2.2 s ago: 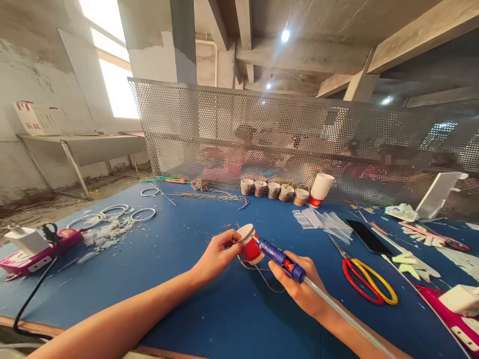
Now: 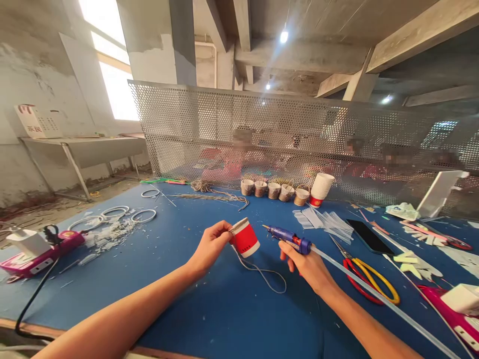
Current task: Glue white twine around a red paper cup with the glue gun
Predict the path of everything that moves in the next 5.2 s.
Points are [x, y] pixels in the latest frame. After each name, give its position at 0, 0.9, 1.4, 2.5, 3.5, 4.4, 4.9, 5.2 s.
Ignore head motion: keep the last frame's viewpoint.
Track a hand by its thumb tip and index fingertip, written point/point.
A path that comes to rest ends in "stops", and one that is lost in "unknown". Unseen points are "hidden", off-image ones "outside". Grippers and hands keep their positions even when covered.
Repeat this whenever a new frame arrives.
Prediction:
red paper cup: [244, 238] [246, 236] [249, 239] [250, 255] [248, 260] [248, 244] [249, 248] [250, 250]
white twine: [263, 274] [258, 271] [263, 277] [264, 284] [266, 286] [256, 283] [259, 282] [261, 283]
left hand: [231, 236]/[234, 240] [236, 230]/[239, 239] [249, 247]/[248, 251] [245, 250]/[247, 256] [241, 248]/[239, 257] [247, 253]/[251, 254] [244, 248]/[243, 250] [249, 251]/[243, 253]
right hand: [280, 242]/[284, 262] [269, 270]/[272, 277] [255, 245]/[258, 254] [257, 244]/[258, 250] [257, 245]/[257, 250] [253, 250]/[248, 253] [257, 247]/[256, 255] [258, 244]/[257, 251]

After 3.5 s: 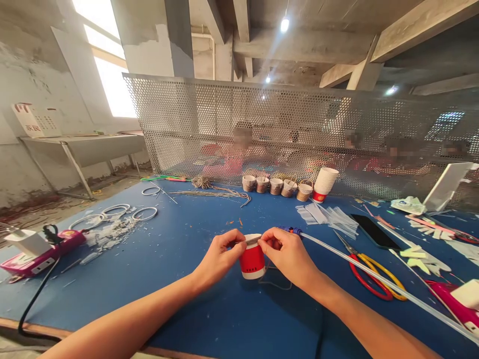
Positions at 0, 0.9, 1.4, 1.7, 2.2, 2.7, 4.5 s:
red paper cup: [251, 257] [251, 241] [252, 245] [254, 247] [254, 250] [251, 235] [257, 231]
blue glue gun: [293, 231] [293, 231] [293, 231] [293, 231] [293, 231] [293, 231] [312, 205]
white twine: [271, 283] [260, 280] [264, 280] [266, 281] [267, 283] [263, 280] [260, 255]
left hand: [244, 245]/[243, 254] [250, 250]/[254, 252] [247, 246]/[246, 247] [252, 248]/[247, 251] [249, 248]/[245, 254] [241, 235]/[238, 241] [252, 227]/[246, 240]
right hand: [261, 241]/[261, 247] [257, 247]/[252, 250] [260, 244]/[259, 252] [262, 241]/[261, 248] [260, 240]/[260, 248] [263, 343]/[286, 358] [294, 245]/[294, 251]

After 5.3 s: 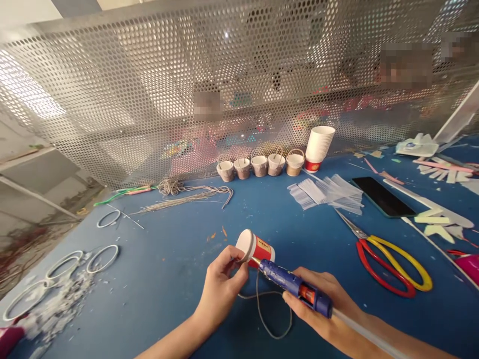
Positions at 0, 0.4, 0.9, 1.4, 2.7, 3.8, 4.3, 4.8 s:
red paper cup: [255, 250] [254, 249] [256, 252] [257, 257] [257, 264] [258, 267] [245, 252] [231, 241]
blue glue gun: [294, 286] [289, 290] [294, 287] [297, 290] [305, 284] [310, 277] [296, 245] [296, 259]
white twine: [261, 311] [261, 311] [260, 309] [260, 309] [260, 310] [260, 311] [257, 308] [251, 302]
left hand: [249, 262]/[247, 268] [247, 262]/[248, 269] [247, 263]/[247, 272] [248, 266]/[247, 274] [245, 268]/[246, 278] [244, 269]/[244, 279] [232, 257]/[233, 265] [222, 258]/[230, 248]
right hand: [288, 291]/[293, 300] [289, 294]/[289, 297] [291, 294]/[293, 298] [292, 294]/[293, 299] [293, 289]/[295, 300] [295, 283]/[299, 298] [287, 244]/[289, 246] [323, 281]/[342, 293]

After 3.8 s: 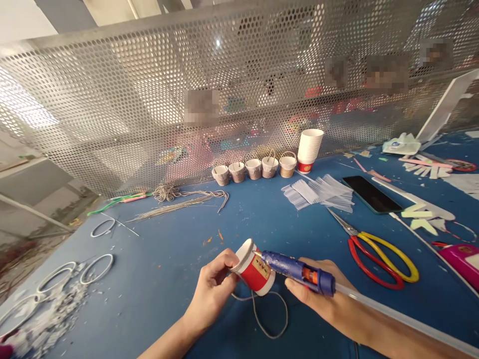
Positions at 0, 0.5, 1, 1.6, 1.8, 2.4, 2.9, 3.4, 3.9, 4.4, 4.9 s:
red paper cup: [254, 268] [241, 255] [227, 244] [222, 243] [216, 239] [232, 256] [236, 264] [235, 265] [233, 268] [233, 262] [233, 268]
blue glue gun: [296, 271] [288, 245] [287, 258] stops
white twine: [256, 312] [253, 310] [248, 304] [250, 305] [244, 309] stops
left hand: [240, 272]/[240, 281] [228, 260]/[229, 268] [219, 261]/[226, 251] [217, 259]/[226, 255] [214, 261]/[225, 256] [221, 261]/[229, 260] [223, 264]/[226, 272] [221, 266]/[226, 271] [221, 263]/[224, 272] [221, 264]/[224, 273] [222, 265]/[228, 268]
right hand: [289, 282]/[293, 297] [282, 245]/[285, 246] [318, 280]/[337, 290] [232, 259]/[237, 250] [227, 258]/[231, 258] [236, 244]/[234, 247] [236, 247]/[236, 251] [236, 247]/[236, 250] [235, 248]/[236, 251] [236, 247]/[238, 250] [235, 251]/[235, 256]

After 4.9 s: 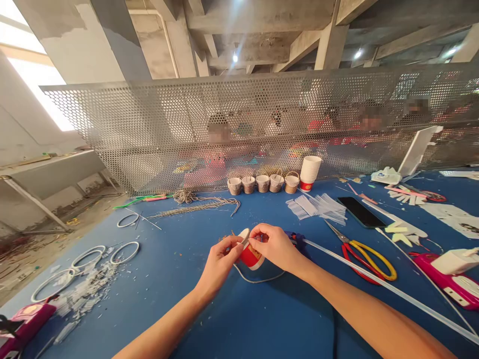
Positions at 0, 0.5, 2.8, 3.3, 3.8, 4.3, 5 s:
blue glue gun: [296, 238] [296, 238] [296, 238] [292, 238] [296, 255] [292, 262] [292, 266]
left hand: [244, 245]/[247, 251] [244, 245]/[246, 252] [243, 244]/[242, 251] [246, 245]/[244, 253] [250, 247]/[249, 255] [254, 252]/[251, 258] [254, 251]/[251, 261]
right hand: [251, 240]/[251, 244] [252, 239]/[253, 243] [330, 357]/[323, 352] [290, 247]/[292, 246] [286, 263]/[288, 271] [280, 270]/[286, 281] [281, 273]/[287, 280]

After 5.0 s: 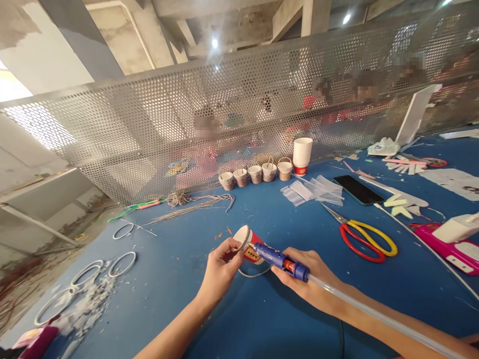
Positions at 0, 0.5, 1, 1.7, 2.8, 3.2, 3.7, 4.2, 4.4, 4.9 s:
red paper cup: [249, 244] [252, 246] [252, 251] [252, 254] [251, 254] [251, 255] [247, 245] [244, 244] [250, 249] [253, 260]
blue glue gun: [282, 261] [280, 266] [286, 253] [286, 255] [287, 252] [291, 245] [289, 225] [288, 229] stops
white twine: [255, 275] [254, 276] [254, 276] [253, 277] [253, 277] [257, 276] [257, 276] [255, 279] [253, 280] [246, 278]
left hand: [246, 248]/[245, 258] [247, 249]/[244, 259] [242, 250]/[241, 258] [240, 251]/[239, 258] [241, 252]/[238, 260] [240, 252]/[238, 261] [236, 244]/[234, 250] [234, 242]/[234, 249] [240, 247]/[241, 253] [245, 256]/[246, 263]
right hand: [275, 267]/[282, 274] [275, 270]/[281, 275] [278, 259]/[289, 271] [277, 262]/[291, 274] [279, 259]/[285, 271] [280, 252]/[296, 270] [282, 227]/[288, 233] [306, 265]/[317, 277] [274, 264]/[268, 261] [259, 252]/[262, 257]

